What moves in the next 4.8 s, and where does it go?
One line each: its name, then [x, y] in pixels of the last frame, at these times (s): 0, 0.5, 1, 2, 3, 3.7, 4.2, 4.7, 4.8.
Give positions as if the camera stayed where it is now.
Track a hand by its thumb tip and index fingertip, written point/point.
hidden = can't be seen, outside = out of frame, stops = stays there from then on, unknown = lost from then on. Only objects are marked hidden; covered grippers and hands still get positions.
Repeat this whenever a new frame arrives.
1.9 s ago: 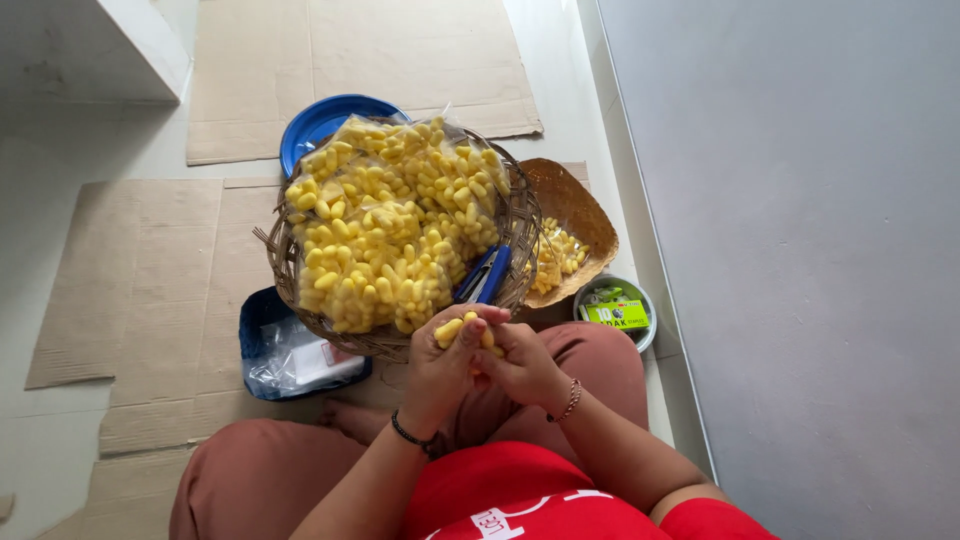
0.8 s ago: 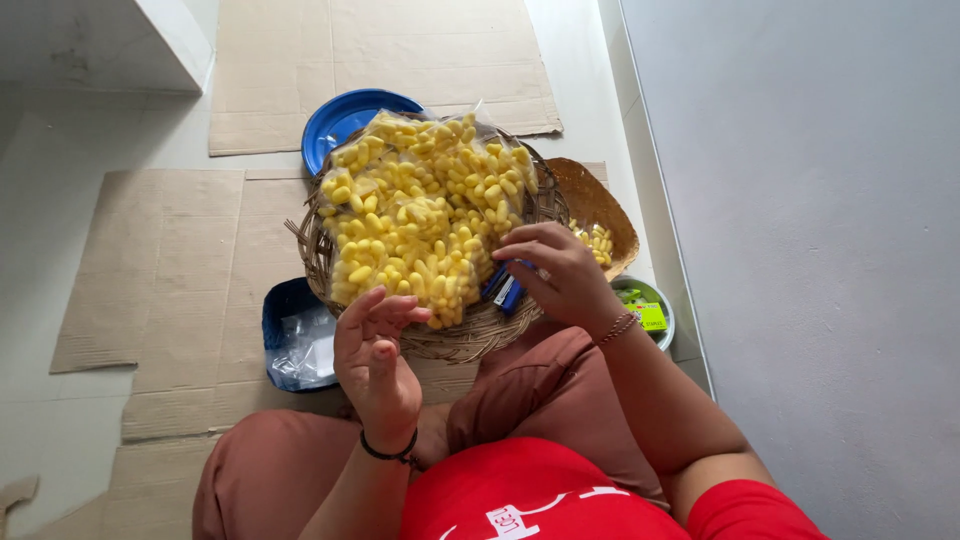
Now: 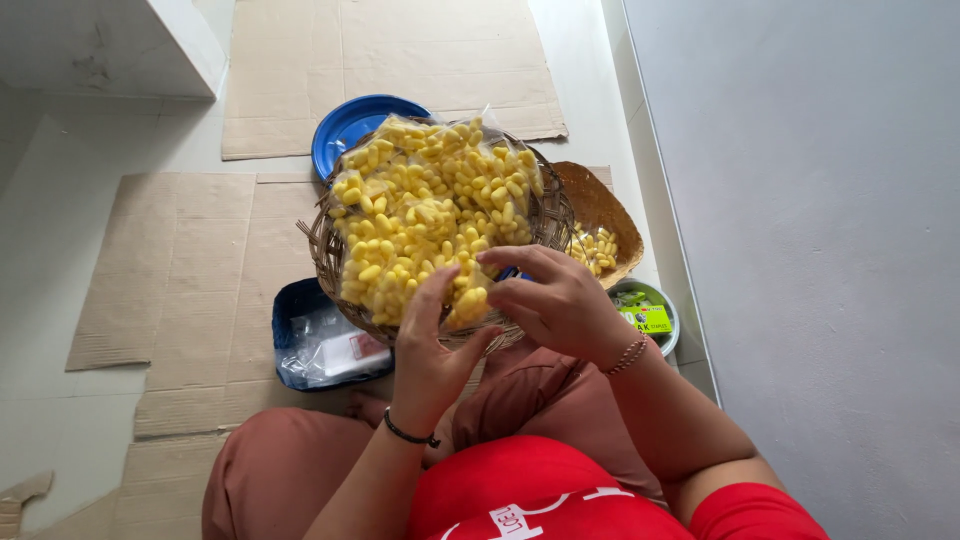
small clear packet of yellow snacks: [468, 301] [483, 325] [485, 319] [497, 323] [498, 333] [500, 326] [502, 328] [495, 328] [493, 324]
left hand: [503, 331]/[454, 270] [510, 336]/[490, 296] [510, 331]/[491, 300] [461, 306]/[467, 312] [465, 313]/[474, 319] [479, 322]/[463, 300] [514, 324]/[499, 315] stops
right hand: [497, 296]/[491, 301] [506, 332]/[486, 317] [513, 313]/[510, 296] [510, 305]/[512, 310] [509, 310]/[514, 311] [515, 306]/[520, 315] [529, 321]/[520, 310] [516, 329]/[515, 297] [518, 323]/[515, 301]

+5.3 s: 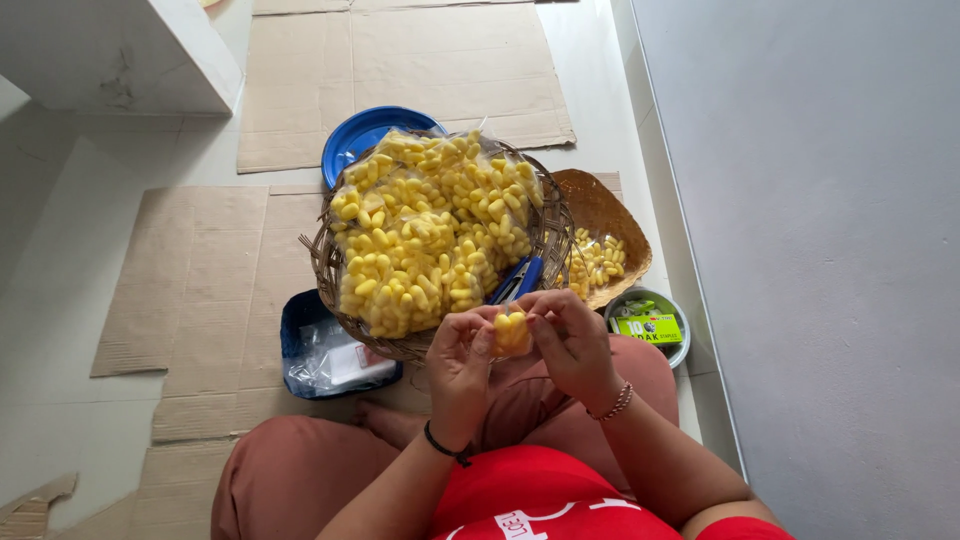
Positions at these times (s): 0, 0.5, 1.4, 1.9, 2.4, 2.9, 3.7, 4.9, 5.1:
small clear packet of yellow snacks: [509, 332] [496, 337] [504, 350] [507, 356] [502, 354] [494, 350] [468, 338] [497, 347] [497, 350]
blue stapler: [516, 282] [516, 282] [516, 282] [516, 282] [516, 282] [516, 282] [512, 295] [556, 320] [553, 332]
left hand: [492, 324]/[494, 330] [489, 333]/[476, 323] [509, 330]/[489, 320] [510, 334]/[488, 341] [522, 346]/[511, 336] [516, 342]/[508, 340] [487, 327]/[478, 325] [525, 347]/[520, 338] [532, 351]/[525, 336]
right hand: [529, 313]/[529, 318] [516, 320]/[518, 327] [525, 323]/[529, 335] [527, 335]/[529, 328] [518, 337]/[521, 340] [521, 327]/[512, 321] [527, 306]/[512, 276] [523, 337]/[536, 307] [527, 338]/[541, 313]

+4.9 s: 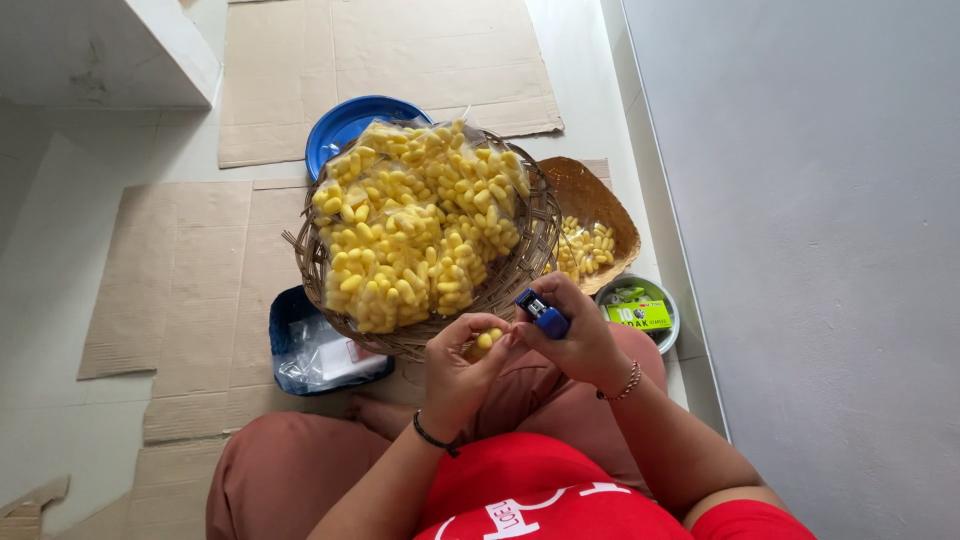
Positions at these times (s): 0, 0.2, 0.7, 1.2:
right hand: [512, 331]/[524, 300] [516, 332]/[529, 306] [511, 332]/[523, 305] [543, 348]/[538, 286]

